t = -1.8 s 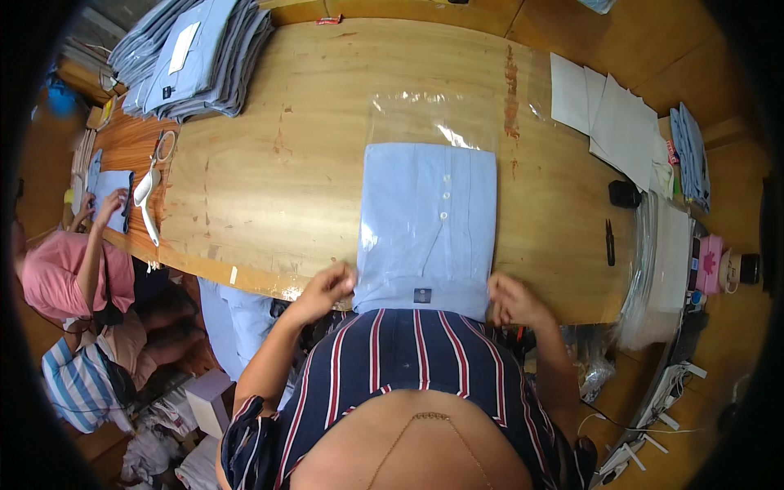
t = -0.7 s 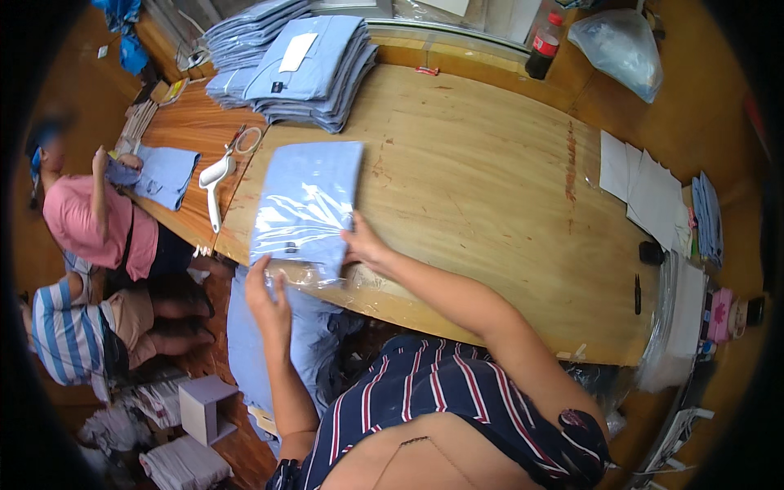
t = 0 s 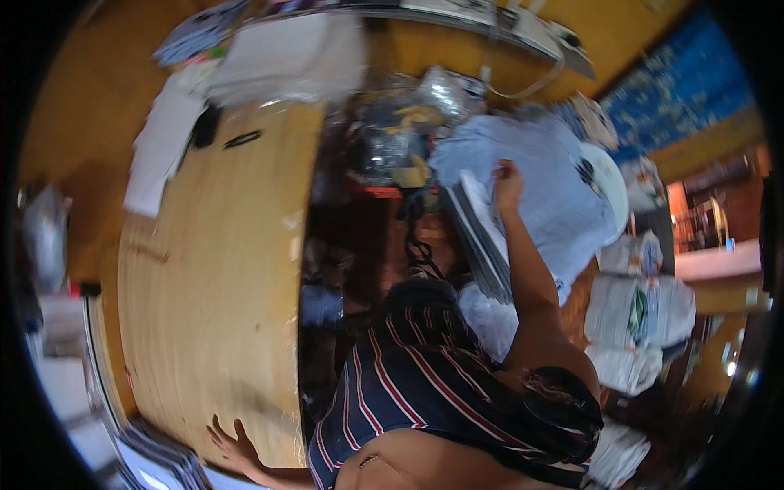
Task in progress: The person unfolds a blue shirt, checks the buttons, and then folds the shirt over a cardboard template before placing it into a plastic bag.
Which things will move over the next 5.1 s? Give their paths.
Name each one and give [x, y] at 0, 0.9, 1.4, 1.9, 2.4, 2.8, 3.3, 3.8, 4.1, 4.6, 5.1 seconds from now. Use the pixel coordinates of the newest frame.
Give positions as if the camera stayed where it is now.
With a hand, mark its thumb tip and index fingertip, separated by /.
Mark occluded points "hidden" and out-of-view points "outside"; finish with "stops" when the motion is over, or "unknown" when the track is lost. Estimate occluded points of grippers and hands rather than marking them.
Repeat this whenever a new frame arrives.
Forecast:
blue buttoned shirt: [533, 190] [550, 200] [560, 191] [505, 187] [428, 361] [209, 375] [216, 318] [212, 330] [218, 318] [235, 297] [214, 313]
black thread snips: [243, 138] [243, 138] [243, 138] [243, 138] [243, 138] [243, 138] [243, 138] [243, 138] [243, 138] [223, 203] [210, 277]
left hand: [236, 423]/[214, 416] [487, 197]/[497, 175] [513, 193]/[524, 174] [360, 199]/[362, 170] [364, 479]/[361, 480] [175, 426]/[165, 428] [236, 395]/[218, 400] [238, 392]/[234, 395] [243, 380]/[240, 383] [218, 346]/[219, 346] [213, 345]/[217, 345]
right hand: [499, 171]/[496, 163] [612, 261]/[612, 259] [624, 240]/[628, 229] [515, 229]/[506, 212] [517, 105]/[502, 90] [238, 28]/[225, 8] [245, 194]/[231, 181] [214, 355]/[212, 360] [207, 163]/[197, 159] [272, 127]/[269, 121] [201, 131]/[189, 130]

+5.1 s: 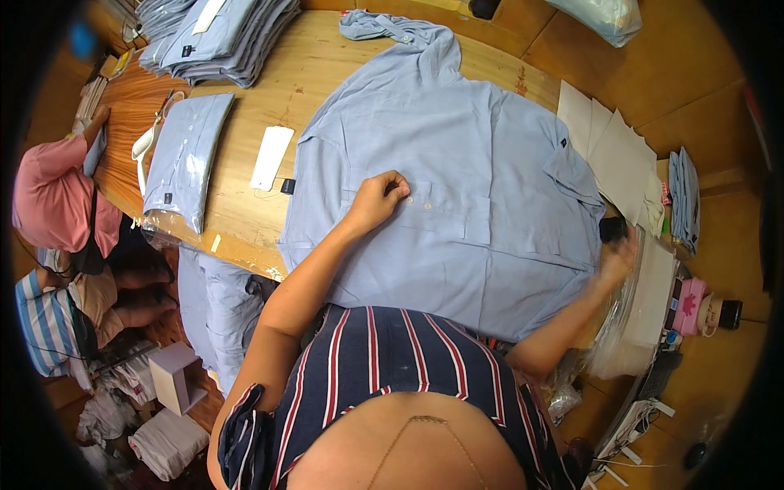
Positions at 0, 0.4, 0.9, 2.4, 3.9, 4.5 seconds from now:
black thread snips: [487, 229] [431, 208] [464, 207] [406, 203] stops
left hand: [406, 187]/[403, 190] [404, 189]/[402, 191] [304, 327]/[297, 325] [329, 284]/[324, 283] [340, 224]/[338, 220] [404, 251]/[400, 246]
right hand: [622, 239]/[627, 222] [428, 216]/[436, 204] [446, 206]/[458, 202] [395, 214]/[404, 203] [400, 206]/[412, 199] [397, 217]/[405, 195]

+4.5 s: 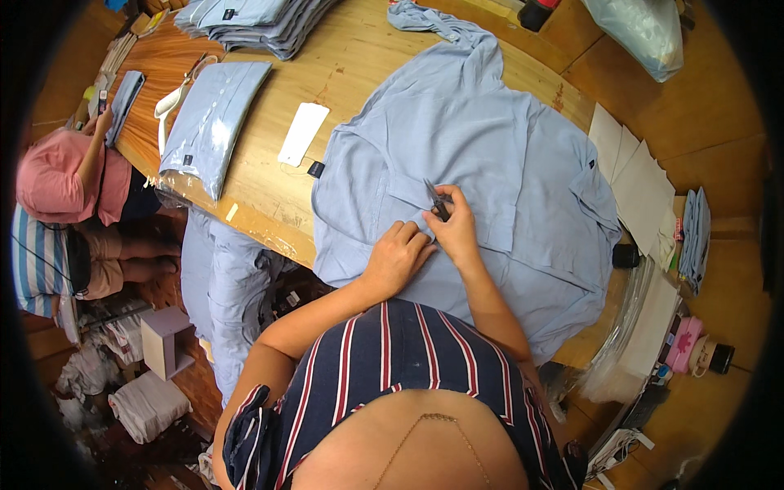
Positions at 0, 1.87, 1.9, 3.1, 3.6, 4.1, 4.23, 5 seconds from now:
black thread snips: [437, 201] [452, 218] [451, 218] [435, 218] [418, 190] [390, 168] [393, 165] [395, 160]
left hand: [428, 246]/[424, 240] [435, 203]/[431, 211] [435, 203]/[431, 211] [364, 221]/[361, 209] [362, 217]/[359, 212] [386, 220]/[386, 210] [379, 211]/[375, 202] [393, 205]/[394, 197]
right hand: [425, 211]/[436, 190] [447, 227]/[458, 210] [447, 227]/[458, 210] [423, 223]/[433, 202] [410, 207]/[412, 185] [391, 183]/[391, 163] [390, 181]/[394, 160] [394, 167]/[396, 154]

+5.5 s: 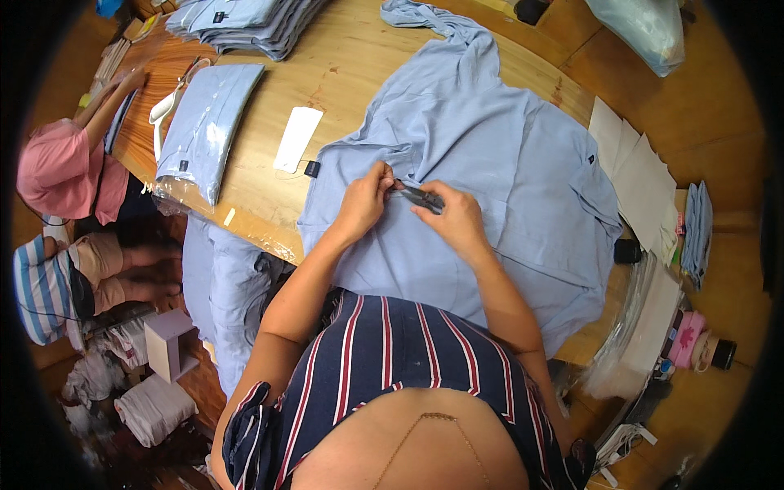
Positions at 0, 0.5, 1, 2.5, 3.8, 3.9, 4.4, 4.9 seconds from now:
black thread snips: [419, 197] [416, 197] [370, 169] [401, 201] [399, 212] [399, 211] [389, 207] [507, 179]
left hand: [388, 178]/[388, 180] [380, 169]/[383, 174] [366, 194]/[358, 189] [369, 187]/[369, 195] [370, 189]/[373, 183] [368, 189]/[370, 183] [331, 194]/[342, 191] [287, 290]/[289, 278]
right hand: [415, 205]/[424, 190] [414, 207]/[421, 193] [373, 183]/[368, 167] [382, 211]/[400, 202] [392, 215]/[406, 199] [393, 215]/[406, 199] [387, 213]/[398, 194] [479, 169]/[492, 161]

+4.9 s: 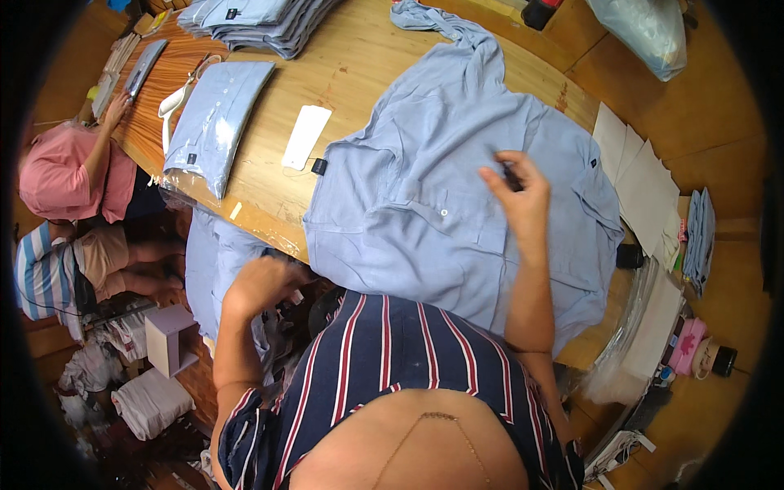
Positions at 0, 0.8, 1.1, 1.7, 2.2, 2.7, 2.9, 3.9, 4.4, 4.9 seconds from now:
blue buttoned shirt: [466, 214] [479, 220] [477, 220] [472, 214] [456, 213] [457, 211] [487, 184] [461, 163] [501, 147] hidden
black thread snips: [510, 175] [601, 248] [601, 248] [611, 314] [607, 326] stops
left hand: [290, 284]/[293, 273] [392, 210]/[395, 197] [400, 211]/[394, 182] [311, 116]/[306, 103] [329, 98]/[321, 88] [292, 48]/[292, 46] outside [311, 197]/[284, 169] [255, 92]/[289, 27] unknown
right hand: [483, 169]/[496, 162] [595, 256]/[606, 250] [595, 255]/[606, 249] [609, 310]/[618, 314] [570, 287]/[590, 273] [674, 242]/[679, 226] [727, 204]/[727, 193] [575, 301]/[586, 296] [703, 251]/[698, 230] unknown

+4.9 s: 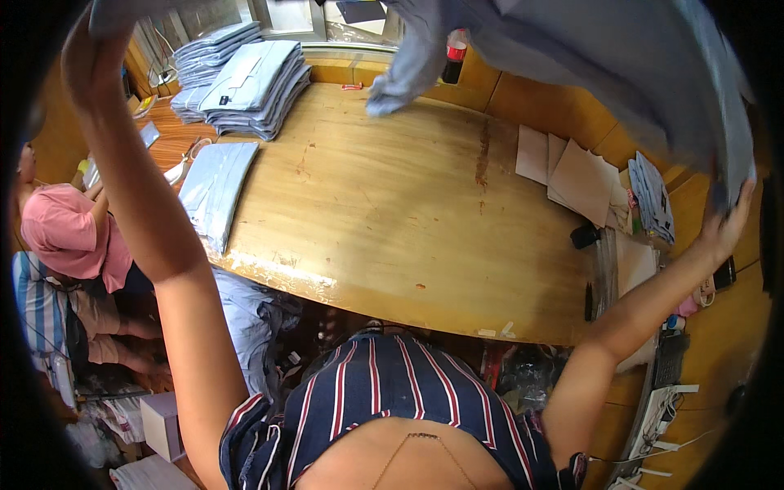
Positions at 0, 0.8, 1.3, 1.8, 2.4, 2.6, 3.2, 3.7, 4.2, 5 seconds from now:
blue buttoned shirt: [576, 49] [424, 230] [415, 232] [418, 234] [421, 229] [412, 227] [439, 229] [439, 229] [439, 229] [430, 237]
cardboard template sheet: [581, 181] [581, 181] [581, 181] [581, 181] [581, 181] [581, 181] [598, 156] [351, 224] [340, 221] [342, 223]
right hand: [746, 174]/[734, 153] [506, 294]/[521, 274] [491, 222]/[501, 206] [474, 179]/[483, 166] [545, 193]/[563, 186] [567, 200]/[570, 202] [624, 167]/[627, 175] [431, 177]/[428, 175] [403, 182]/[400, 179] [550, 181]/[561, 181]

